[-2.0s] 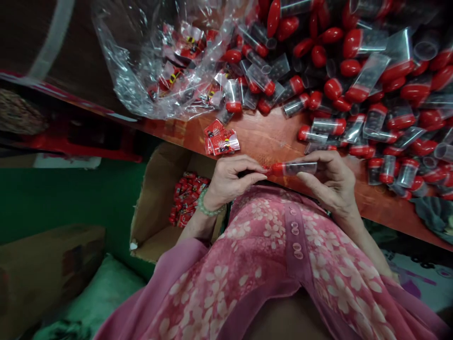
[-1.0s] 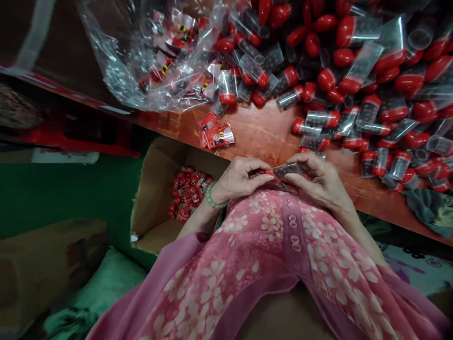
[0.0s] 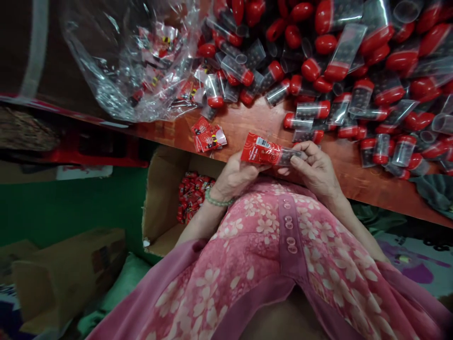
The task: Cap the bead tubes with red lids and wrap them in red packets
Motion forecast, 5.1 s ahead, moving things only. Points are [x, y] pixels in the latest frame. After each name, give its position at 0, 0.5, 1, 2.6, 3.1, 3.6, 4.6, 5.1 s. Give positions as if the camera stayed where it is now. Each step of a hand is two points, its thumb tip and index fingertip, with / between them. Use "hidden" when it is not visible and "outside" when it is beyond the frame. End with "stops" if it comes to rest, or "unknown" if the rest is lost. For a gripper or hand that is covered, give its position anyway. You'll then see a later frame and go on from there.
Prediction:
clear bead tube with red cap: [283, 157] [268, 151] [267, 142] hidden hidden hidden hidden hidden
red printed packet sleeve: [260, 151] [245, 132] [244, 121] hidden hidden hidden hidden hidden
clear bead tube with red cap: [305, 147] [305, 147] [305, 147] [305, 147] [302, 147] [303, 147] [291, 140] [267, 144]
red printed packet sleeve: hidden hidden hidden hidden [214, 136] [214, 136] [208, 136] [242, 150]
left hand: [259, 168]/[269, 151] [256, 143]/[267, 154] [255, 126]/[272, 130] [178, 189]/[148, 180] [219, 147]/[222, 140] [218, 141]/[216, 141] [215, 137]/[212, 139] [252, 156]/[248, 151]
right hand: [289, 159]/[292, 154] [272, 158]/[269, 162] [269, 150]/[268, 155] [263, 163]/[265, 164] [298, 155]/[301, 148] [300, 151]/[299, 140] [298, 141]/[286, 140] [267, 148]/[256, 148]

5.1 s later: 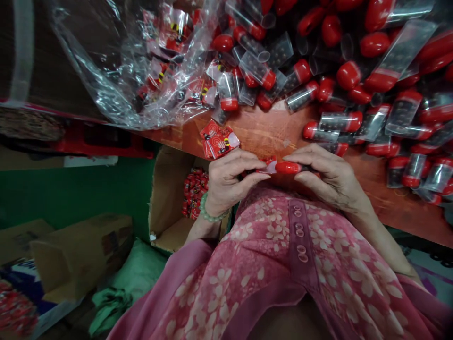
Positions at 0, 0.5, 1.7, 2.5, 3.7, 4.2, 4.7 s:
clear bead tube with red cap: [293, 169] [291, 175] [293, 174] [300, 157] [299, 140] [289, 143] [289, 142]
red printed packet sleeve: [260, 168] [269, 175] [273, 176] [276, 153] [283, 133] [270, 129] [268, 127]
left hand: [272, 176]/[267, 170] [279, 179]/[279, 175] [287, 181]/[284, 183] [290, 155]/[289, 157] [294, 136]/[296, 157] [280, 130]/[287, 141] [284, 128]/[289, 136]
right hand: [292, 174]/[277, 167] [286, 184]/[278, 178] [290, 181]/[277, 178] [297, 154]/[291, 154] [299, 139]/[295, 136] [291, 157]/[289, 138] [292, 154]/[290, 147]

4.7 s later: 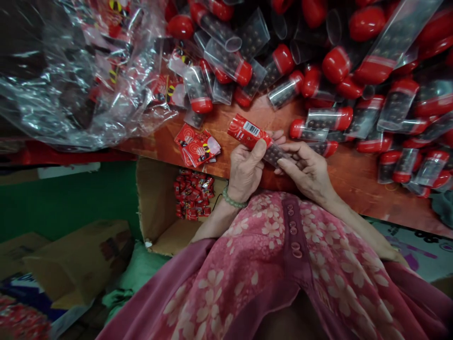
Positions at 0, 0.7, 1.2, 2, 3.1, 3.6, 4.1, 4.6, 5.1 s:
clear bead tube with red cap: [272, 151] [270, 150] [273, 148] [272, 149] [264, 149] [267, 145] [264, 146] [259, 143] [261, 139]
red printed packet sleeve: [249, 132] [248, 131] [249, 128] [246, 134] [242, 136] [245, 135] [240, 131] [236, 130] [240, 127]
left hand: [265, 134]/[274, 139] [266, 134]/[270, 135] [268, 137]/[267, 139] [270, 136]/[269, 138] [260, 136]/[261, 130] [264, 139]/[271, 138] [255, 135]/[264, 135] [256, 146]/[270, 127] [262, 143]/[277, 140]
right hand: [278, 161]/[277, 151] [276, 160]/[275, 151] [276, 160]/[274, 147] [272, 159]/[272, 149] [273, 155]/[267, 151] [273, 154]/[269, 148] [269, 157]/[266, 149] [267, 154]/[263, 148] [269, 148]/[266, 147]

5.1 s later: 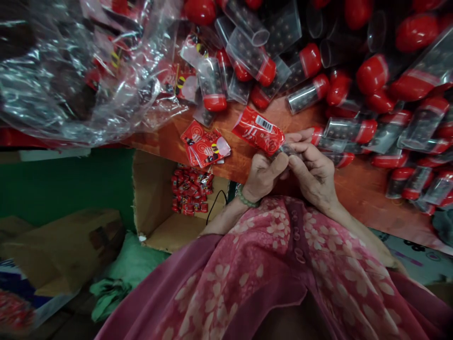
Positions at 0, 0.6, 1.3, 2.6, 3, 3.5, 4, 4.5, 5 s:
clear bead tube with red cap: [280, 146] [277, 151] [275, 153] [283, 147] [282, 144] [281, 141] [279, 140] [276, 138] [273, 139]
red printed packet sleeve: [258, 131] [265, 134] [265, 130] [280, 119] [276, 121] [279, 120] [274, 120] [270, 120] [266, 121]
left hand: [284, 153]/[294, 147] [279, 148]/[282, 147] [273, 141]/[281, 149] [286, 147]/[293, 146] [282, 143]/[287, 146] [292, 138]/[289, 151] [294, 134]/[284, 148] [286, 133]/[293, 139] [287, 138]/[283, 135]
right hand: [289, 157]/[283, 154] [277, 171]/[271, 163] [281, 165]/[276, 167] [289, 154]/[282, 163] [286, 157]/[282, 157] [287, 154]/[283, 162] [284, 148]/[281, 159] [282, 149]/[280, 157] [279, 149]/[277, 155]

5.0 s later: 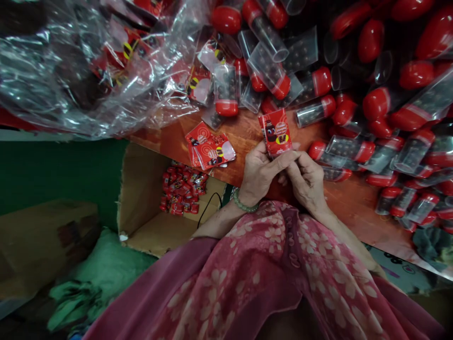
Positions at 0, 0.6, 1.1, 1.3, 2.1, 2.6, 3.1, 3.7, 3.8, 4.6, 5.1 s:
clear bead tube with red cap: [280, 150] [283, 149] [284, 148] [283, 148] [285, 150] [285, 152] [286, 163] [271, 180] [260, 183] hidden hidden
red printed packet sleeve: [275, 132] [278, 132] [280, 132] [278, 130] [279, 134] [276, 140] [280, 154] [269, 176] [258, 180] hidden hidden
clear bead tube with red cap: [316, 111] [316, 111] [316, 111] [316, 111] [316, 111] [316, 111] [316, 111] [316, 111] [316, 111] [314, 115] [297, 140]
left hand: [297, 151]/[289, 147] [294, 146]/[290, 151] [295, 152]/[287, 147] [286, 145]/[288, 152] [287, 148]/[290, 151] [286, 147]/[290, 151] [286, 165]/[288, 174] [277, 191]/[285, 192] [265, 194]/[275, 191] [222, 173]/[216, 158] [222, 163]/[228, 160]
right hand: [286, 160]/[282, 165] [286, 158]/[281, 165] [288, 156]/[283, 161] [289, 158]/[283, 162] [284, 165]/[280, 164] [281, 166]/[290, 148] [279, 180]/[294, 160] [270, 203]/[282, 186] [263, 210]/[272, 187] [312, 131]/[295, 115] [292, 146]/[280, 137]

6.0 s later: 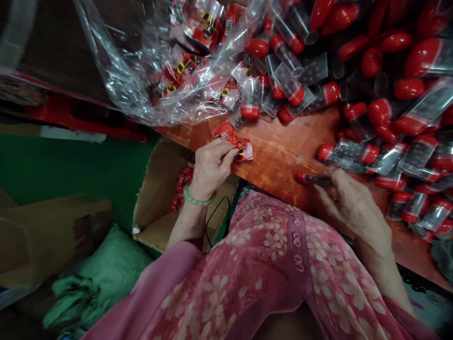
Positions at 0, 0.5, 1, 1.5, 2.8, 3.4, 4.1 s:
clear bead tube with red cap: [314, 179] [317, 174] [325, 166] [330, 173] [327, 181] [333, 190] [316, 192]
red printed packet sleeve: [237, 148] [255, 165] [276, 174] [294, 175] [295, 179] [299, 187] [294, 189]
left hand: [238, 150]/[239, 155] [262, 173]/[254, 170] [282, 177]/[279, 178] [299, 180]/[295, 180] [301, 190]/[293, 185] [303, 198]/[297, 190] [302, 195]/[296, 191]
right hand: [316, 186]/[314, 182] [315, 183]/[322, 170] [326, 179]/[322, 161] [310, 186]/[308, 167] [302, 184]/[304, 177] [321, 202]/[320, 191] [312, 197]/[299, 194]

